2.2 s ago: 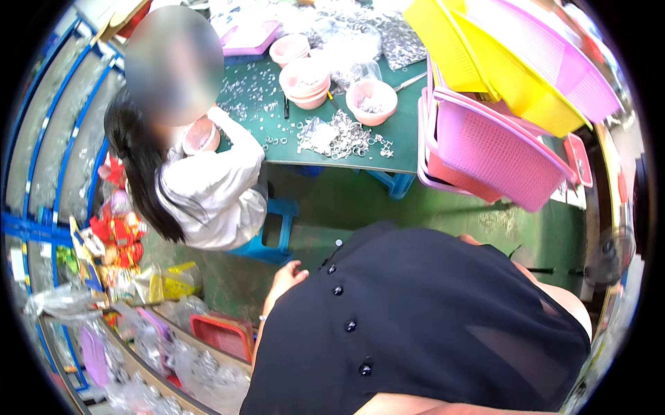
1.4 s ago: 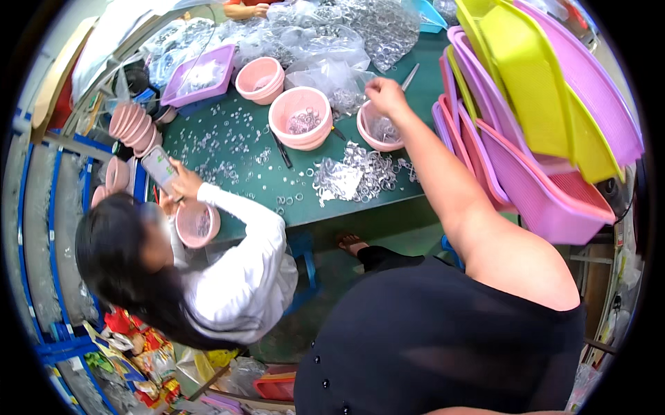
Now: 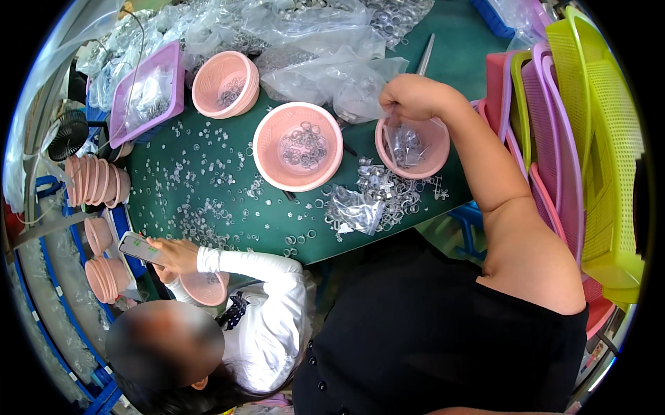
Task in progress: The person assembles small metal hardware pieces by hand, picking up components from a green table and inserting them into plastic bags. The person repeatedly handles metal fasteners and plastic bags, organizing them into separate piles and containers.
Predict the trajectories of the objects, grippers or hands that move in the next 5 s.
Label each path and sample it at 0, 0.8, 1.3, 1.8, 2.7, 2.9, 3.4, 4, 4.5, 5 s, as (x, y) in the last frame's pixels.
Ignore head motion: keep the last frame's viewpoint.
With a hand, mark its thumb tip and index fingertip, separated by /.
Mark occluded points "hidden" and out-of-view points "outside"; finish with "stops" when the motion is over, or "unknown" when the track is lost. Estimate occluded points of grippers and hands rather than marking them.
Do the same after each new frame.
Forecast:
small clear plastic bag: (327, 54) (338, 53) (367, 49) (367, 30) (375, 184) (379, 308) (466, 329) (570, 262) (595, 250) (591, 219)
right hand: (401, 111)/(399, 109) (374, 60)/(370, 58) (381, 28)/(378, 24) (399, 7)/outside (414, 130)/(398, 108) (409, 259)/(399, 245) (472, 303)/(473, 281) (557, 245)/(558, 232) (581, 236)/(585, 227) (567, 217)/(564, 206)

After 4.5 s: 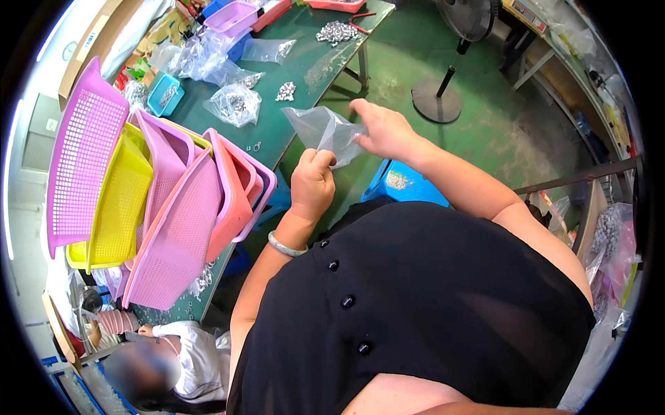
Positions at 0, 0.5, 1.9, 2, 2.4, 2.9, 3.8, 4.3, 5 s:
small clear plastic bag: (327, 133) (305, 119) (307, 60) stops
left hand: (325, 164)/(333, 156) (305, 136)/(310, 121) (304, 58)/(300, 59) (305, 58)/(301, 60) (305, 59)/(300, 58) (307, 57)/(300, 57) (308, 61)/(301, 60) (310, 61)/(303, 60) (306, 57)/(298, 58)
right hand: (362, 129)/(356, 114) (333, 137)/(318, 135) (324, 44)/(320, 39) (324, 44)/(320, 40) (310, 38)/(309, 40) (299, 51)/(298, 58) (323, 46)/(315, 41) (325, 46)/(315, 47) (309, 48)/(300, 50)

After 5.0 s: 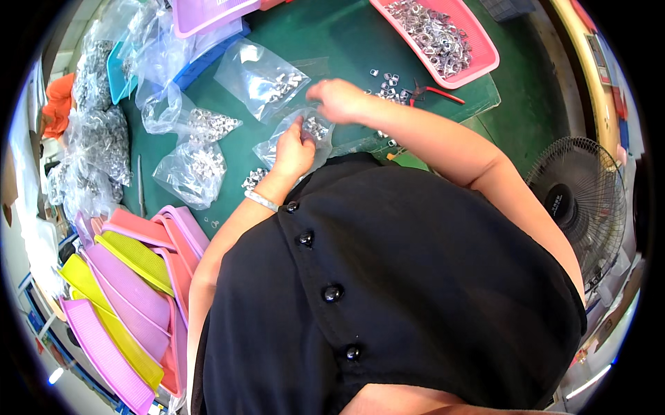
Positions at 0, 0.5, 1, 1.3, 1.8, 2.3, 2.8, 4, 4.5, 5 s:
small clear plastic bag: (303, 135) (305, 133) (304, 133) (315, 130) (317, 128) (307, 133) (297, 136) (314, 127) stops
large pile of small metal pieces: (387, 95) (387, 95) (378, 113) (381, 112) (383, 112) (386, 104) (386, 104) (374, 103) (362, 101) (359, 99)
left hand: (308, 137)/(300, 118) (310, 138)/(303, 118) (319, 143)/(317, 120) (327, 144)/(331, 118) (328, 134)/(330, 120) (328, 136)/(321, 108) (321, 136)/(311, 113) (314, 137)/(305, 114) (315, 136)/(306, 112) (319, 135)/(309, 110)
right hand: (323, 110)/(310, 98) (335, 107)/(324, 106) (373, 130)/(360, 91) (362, 118)/(355, 100) (359, 92)/(354, 83) (319, 117)/(319, 119) (302, 109)/(296, 113) (359, 119)/(369, 89) (358, 117)/(357, 95) (360, 100)/(360, 95)

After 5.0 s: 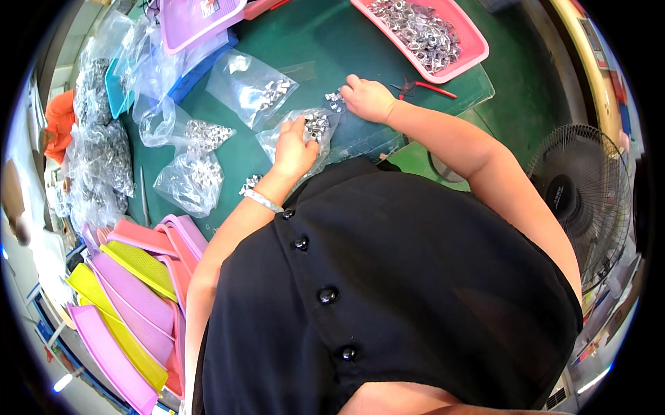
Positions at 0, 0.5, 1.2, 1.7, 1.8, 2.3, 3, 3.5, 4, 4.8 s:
small clear plastic bag: (306, 133) (298, 140) (304, 133) (305, 135) (304, 135) (305, 134) (298, 146) (306, 135) stops
large pile of small metal pieces: (348, 101) (361, 98) (358, 100) (342, 103) (341, 103) (344, 105) (347, 100) (339, 105) (350, 103) (350, 109)
right hand: (349, 101)/(350, 96) (295, 116)/(302, 117) (362, 129)/(364, 93) (333, 111)/(325, 96) (333, 110)/(326, 96) (337, 108)/(333, 102) (289, 119)/(289, 118) (337, 115)/(325, 95) (358, 121)/(350, 117) (350, 111)/(334, 102)

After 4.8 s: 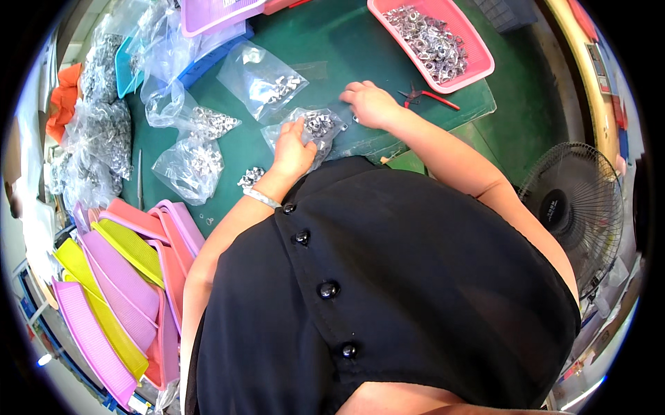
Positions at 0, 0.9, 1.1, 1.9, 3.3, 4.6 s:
small clear plastic bag: (312, 131) (312, 129) (311, 129) (312, 129) (295, 162) (232, 274)
large pile of small metal pieces: (356, 111) (319, 123) (319, 122) (320, 122) (310, 170) (241, 270)
left hand: (310, 144)/(300, 119) (310, 143)/(300, 119) (312, 144)/(301, 120) (313, 145)/(302, 120) (313, 171)/(282, 134) (229, 273)/(233, 268)
right hand: (356, 113)/(341, 103) (355, 130)/(351, 121) (360, 127)/(354, 118) (344, 113)/(344, 106) (281, 152)/(273, 145) (259, 195)/(242, 179)

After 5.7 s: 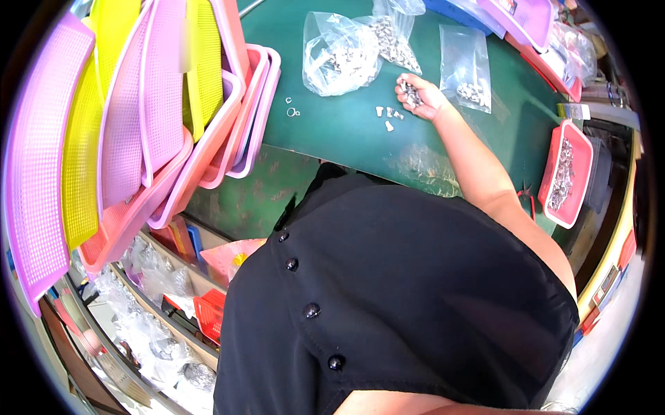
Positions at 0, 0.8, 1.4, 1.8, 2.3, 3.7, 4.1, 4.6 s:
small clear plastic bag: hidden (180, 240) (153, 190) (148, 172) (153, 131) (156, 59) (169, 36) (187, 32)
large pile of small metal pieces: hidden (186, 237) (172, 203) (162, 176) (152, 138) (155, 65) (168, 39) hidden
small pile of small metal pieces: (409, 95) (344, 142) (344, 142) hidden hidden hidden hidden hidden
left hand: (245, 259)/(250, 260) (175, 238)/(175, 231) (149, 204)/(143, 186) (136, 190)/(138, 165) (136, 58)/(143, 51) (173, 43)/(178, 40) (172, 49)/(179, 47) (167, 35)/(174, 32)
right hand: (402, 76)/(399, 82) (334, 153)/(334, 147) (160, 214)/(155, 198) (152, 178)/(152, 172) (148, 127)/(154, 119) (154, 53)/(158, 50) (164, 28)/(169, 28) (184, 24)/(190, 25)

